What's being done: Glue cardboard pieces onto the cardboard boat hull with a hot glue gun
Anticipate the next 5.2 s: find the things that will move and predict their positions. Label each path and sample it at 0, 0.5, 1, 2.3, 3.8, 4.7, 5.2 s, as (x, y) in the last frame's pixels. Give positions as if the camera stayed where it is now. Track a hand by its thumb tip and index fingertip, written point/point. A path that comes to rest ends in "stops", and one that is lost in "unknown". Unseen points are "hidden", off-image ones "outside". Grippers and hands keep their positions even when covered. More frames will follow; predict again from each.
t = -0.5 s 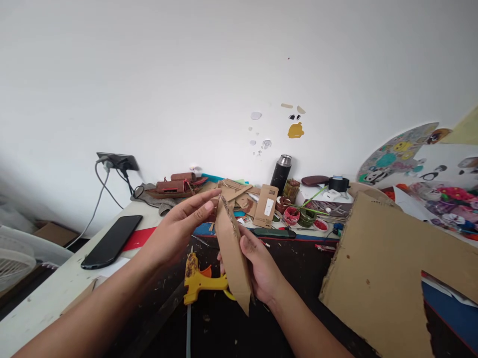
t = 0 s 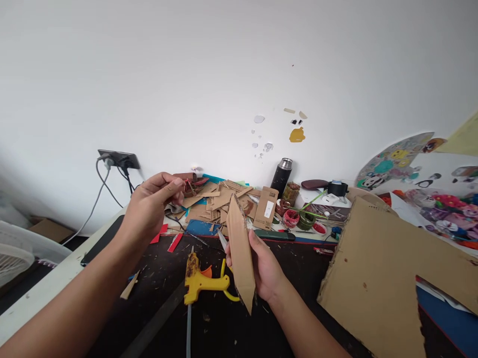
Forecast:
pointed brown cardboard boat hull: (240, 254) (239, 257) (228, 247) (165, 227) (155, 269) (194, 232) (194, 235)
yellow hot glue gun: (197, 281) (197, 281) (197, 281) (204, 259) (249, 218) (255, 211) (246, 218)
left hand: (187, 180)/(181, 190) (221, 205)/(226, 207) (232, 221)/(237, 226) (184, 184)/(190, 194) (195, 253)/(193, 257) (219, 215)/(222, 216) (220, 218)/(223, 216)
right hand: (250, 226)/(231, 239) (247, 227)/(226, 241) (239, 233)/(222, 242) (208, 267)/(207, 258) (244, 220)/(239, 229) (251, 215)/(246, 236) (243, 224)/(245, 249)

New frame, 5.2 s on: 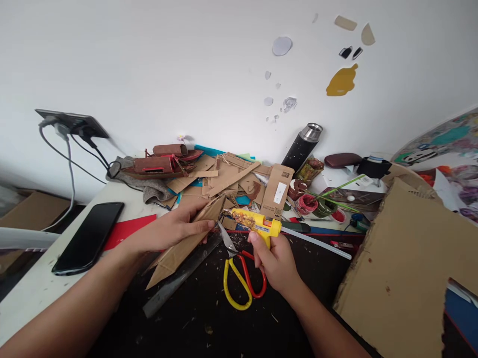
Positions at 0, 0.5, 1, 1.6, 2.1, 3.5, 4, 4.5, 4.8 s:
right hand: (251, 230)/(252, 257) (247, 233)/(252, 259) (247, 235)/(257, 269) (245, 236)/(256, 267) stops

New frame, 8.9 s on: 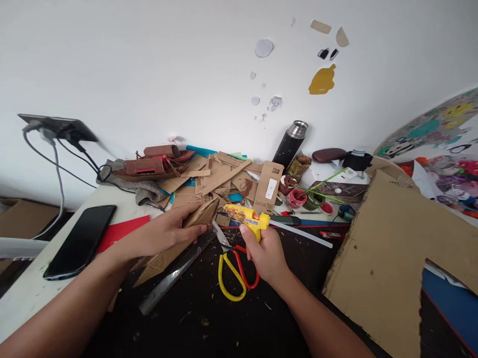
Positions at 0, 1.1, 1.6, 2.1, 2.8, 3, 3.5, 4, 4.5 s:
yellow hot glue gun: (248, 217) (251, 216) (252, 216) (250, 216) (245, 220) (243, 221) (240, 223) stops
right hand: (241, 225)/(250, 253) (243, 224)/(252, 255) (243, 223)/(253, 255) (242, 225)/(252, 255) (237, 227)/(246, 254) (236, 227)/(245, 254) (232, 230)/(241, 254) (230, 232)/(235, 249) (231, 232)/(233, 248)

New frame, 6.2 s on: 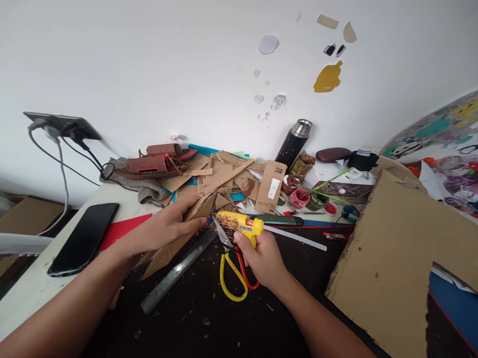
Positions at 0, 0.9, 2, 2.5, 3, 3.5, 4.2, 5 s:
pointed brown cardboard boat hull: (179, 240) (180, 239) (181, 242) (181, 243) (181, 246) (181, 245) (194, 253) (214, 277)
yellow hot glue gun: (240, 224) (241, 223) (248, 219) (253, 218) (256, 216) (258, 215) (269, 214) (268, 232)
left hand: (210, 217)/(211, 205) (210, 218)/(210, 209) (213, 221)/(215, 202) (213, 224)/(216, 205) (213, 227)/(217, 208) (214, 227)/(216, 209) (221, 224)/(226, 220) (234, 236)/(239, 224)
right hand: (234, 232)/(235, 247) (233, 230)/(233, 245) (239, 228)/(250, 253) (241, 224)/(244, 244) (244, 223)/(242, 241) (244, 222)/(243, 242) (254, 214)/(245, 228) (240, 224)/(243, 235)

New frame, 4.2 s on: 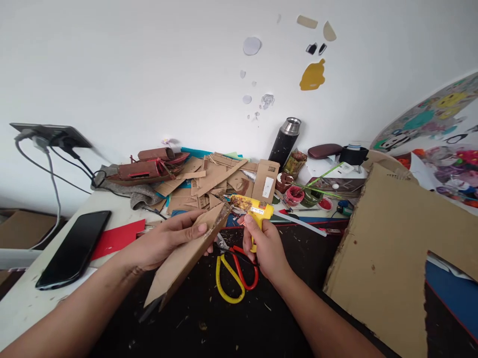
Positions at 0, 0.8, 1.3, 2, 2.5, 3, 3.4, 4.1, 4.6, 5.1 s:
pointed brown cardboard boat hull: (186, 256) (207, 279) (204, 283) (143, 249) (155, 246) (165, 248) (165, 247) (196, 269) (202, 266) (204, 272)
yellow hot glue gun: (253, 210) (251, 227) (247, 223) (209, 248) (173, 288) (172, 310) (199, 298) stops
left hand: (212, 224)/(219, 221) (226, 235)/(233, 224) (228, 233)/(236, 229) (153, 195)/(172, 194) (172, 191)/(183, 197) (185, 196)/(190, 200) (184, 196)/(190, 200) (225, 225)/(230, 213) (223, 233)/(225, 206) (226, 237)/(229, 209)
right hand: (246, 212)/(238, 228) (232, 223)/(237, 235) (237, 221)/(237, 236) (212, 248)/(213, 233) (188, 290)/(190, 260) (188, 302)/(181, 279) (198, 268)/(198, 251) (238, 221)/(233, 233) (235, 222)/(233, 233) (235, 226)/(236, 238)

